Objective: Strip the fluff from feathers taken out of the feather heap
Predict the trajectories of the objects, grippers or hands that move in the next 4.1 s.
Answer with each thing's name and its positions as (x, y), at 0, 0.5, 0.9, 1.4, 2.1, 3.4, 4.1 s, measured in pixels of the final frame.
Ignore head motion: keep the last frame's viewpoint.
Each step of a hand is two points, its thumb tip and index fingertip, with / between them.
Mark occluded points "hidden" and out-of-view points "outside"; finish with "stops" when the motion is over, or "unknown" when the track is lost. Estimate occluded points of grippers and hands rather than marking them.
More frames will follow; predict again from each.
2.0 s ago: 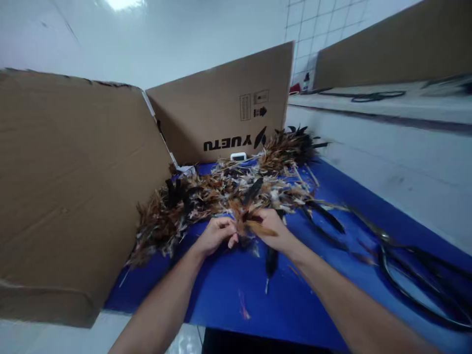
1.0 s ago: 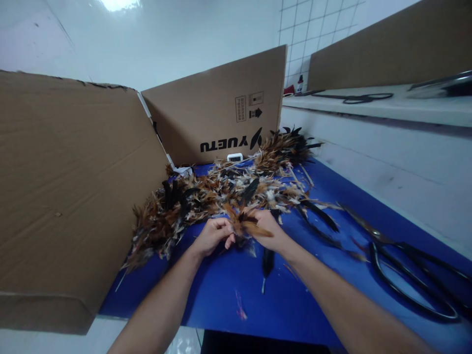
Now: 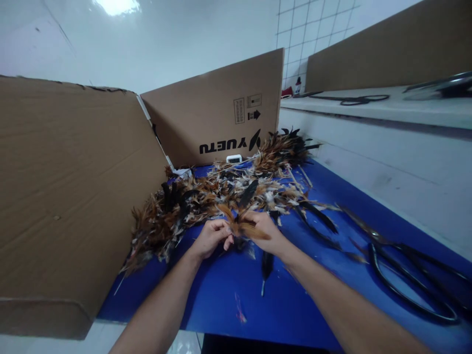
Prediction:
small bunch of brown feathers: (238, 225) (238, 226) (234, 223) (226, 214) (221, 208) (226, 214) (236, 217)
left hand: (232, 229)/(231, 239) (232, 230)/(230, 239) (232, 229)/(229, 238) (226, 221)/(223, 230) (224, 217)/(222, 224) (226, 218)/(226, 226) (230, 220)/(230, 226)
right hand: (236, 229)/(237, 232) (235, 229)/(233, 230) (239, 219)/(235, 218) (252, 212)/(248, 211) (300, 249)/(299, 249) (238, 226)/(244, 228) (240, 230)/(245, 235)

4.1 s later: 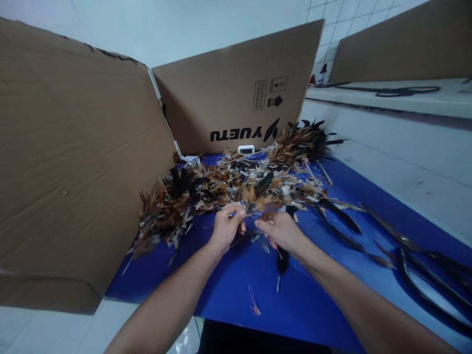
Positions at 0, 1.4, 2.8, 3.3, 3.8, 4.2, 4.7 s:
small bunch of brown feathers: (252, 207) (256, 215) (260, 211) (267, 218) (259, 208) (259, 207) (263, 206)
left hand: (247, 210)/(245, 217) (258, 226)/(264, 231) (248, 216)/(252, 222) (254, 219)/(254, 226) (248, 214)/(253, 219) (251, 220)/(256, 221) (248, 209)/(249, 212)
right hand: (255, 221)/(260, 227) (259, 213)/(262, 221) (257, 224)/(256, 229) (256, 215)/(258, 218) (251, 213)/(255, 218) (253, 212)/(257, 218) (260, 212)/(266, 216)

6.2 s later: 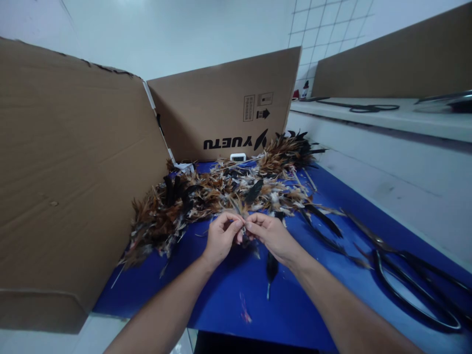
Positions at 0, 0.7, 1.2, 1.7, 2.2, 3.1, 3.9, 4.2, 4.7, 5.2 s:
small bunch of brown feathers: (244, 225) (246, 227) (247, 228) (249, 229) (248, 231) (247, 233) (249, 230) (250, 231) (249, 234) (249, 229)
left hand: (242, 221)/(242, 224) (244, 222)/(242, 227) (247, 225)/(241, 226) (250, 228)/(244, 227) (252, 230)/(247, 231) (251, 230)/(248, 233) (250, 228)/(242, 223) (251, 229)/(245, 227) (253, 232)/(248, 232) (249, 228)/(246, 229)
right hand: (245, 223)/(246, 227) (252, 225)/(247, 230) (254, 226)/(250, 231) (256, 227)/(252, 232) (255, 226)/(252, 235) (249, 228)/(248, 231) (254, 220)/(258, 229) (254, 222)/(257, 231) (252, 225)/(251, 233) (254, 221)/(248, 221)

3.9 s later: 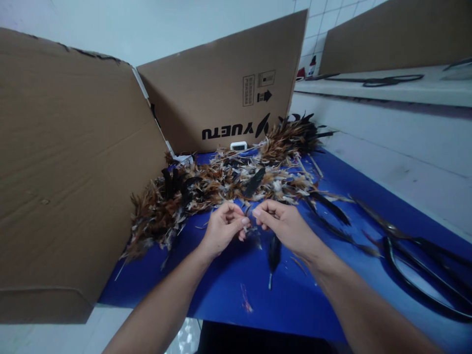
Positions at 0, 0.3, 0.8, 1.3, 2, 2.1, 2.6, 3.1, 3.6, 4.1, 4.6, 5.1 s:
left hand: (250, 220)/(242, 215) (251, 220)/(245, 218) (253, 223)/(248, 224) (249, 220)/(245, 220) (247, 218)/(243, 219) (248, 217)/(242, 219) (247, 215)/(241, 218) (246, 216)/(239, 216) (244, 216)/(239, 217) (238, 218)/(242, 218) stops
right hand: (253, 210)/(258, 220) (253, 213)/(257, 222) (251, 216)/(251, 224) (254, 211)/(247, 212) (250, 215)/(248, 220) (250, 214)/(250, 219) (251, 217)/(251, 224) (255, 218)/(245, 211) (253, 219)/(245, 215) (251, 219)/(245, 217) (247, 216)/(247, 220) (247, 216)/(249, 221)

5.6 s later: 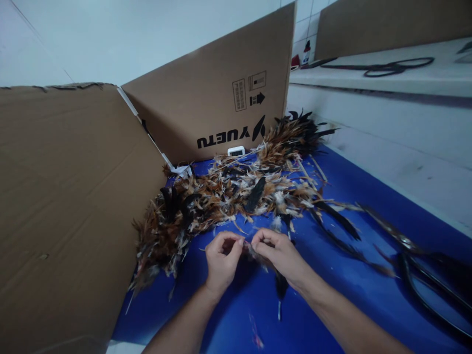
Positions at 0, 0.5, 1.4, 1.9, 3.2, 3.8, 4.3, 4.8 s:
small bunch of brown feathers: (251, 252) (254, 256) (260, 255) (259, 245) (146, 248) hidden hidden hidden
left hand: (242, 242)/(240, 240) (238, 238)/(235, 237) (243, 243)/(251, 242) (244, 242)/(247, 244) (144, 250)/(143, 247) (210, 308)/(207, 283) (253, 299)/(235, 254) (260, 234)/(247, 211)
right hand: (252, 244)/(256, 249) (256, 248)/(259, 252) (255, 242)/(260, 247) (257, 232)/(257, 240) (255, 236)/(257, 238) (260, 232)/(262, 233) (262, 230)/(265, 231) (265, 227)/(266, 228)

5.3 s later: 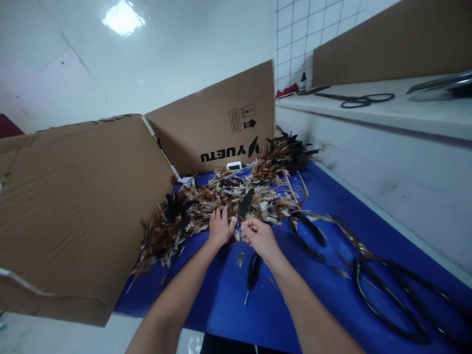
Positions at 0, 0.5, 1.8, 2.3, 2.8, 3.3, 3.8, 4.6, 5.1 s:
small pale brown feather: hidden hidden hidden hidden (240, 233) (239, 232) (238, 228) (238, 226) (236, 221)
left hand: (233, 219)/(225, 206) (221, 207)/(223, 202) (205, 219)/(211, 212) (240, 238)/(239, 227) (237, 234)/(238, 235) (234, 231)/(236, 233) (233, 228)/(236, 229) (233, 225)/(236, 226) (237, 229)/(238, 232)
right hand: (244, 227)/(244, 229) (250, 222)/(250, 218) (255, 220)/(254, 215) (256, 221)/(254, 217) (253, 230)/(247, 230) (254, 235)/(252, 239) (240, 232)/(237, 227) (242, 227)/(243, 226) (241, 233)/(240, 231)

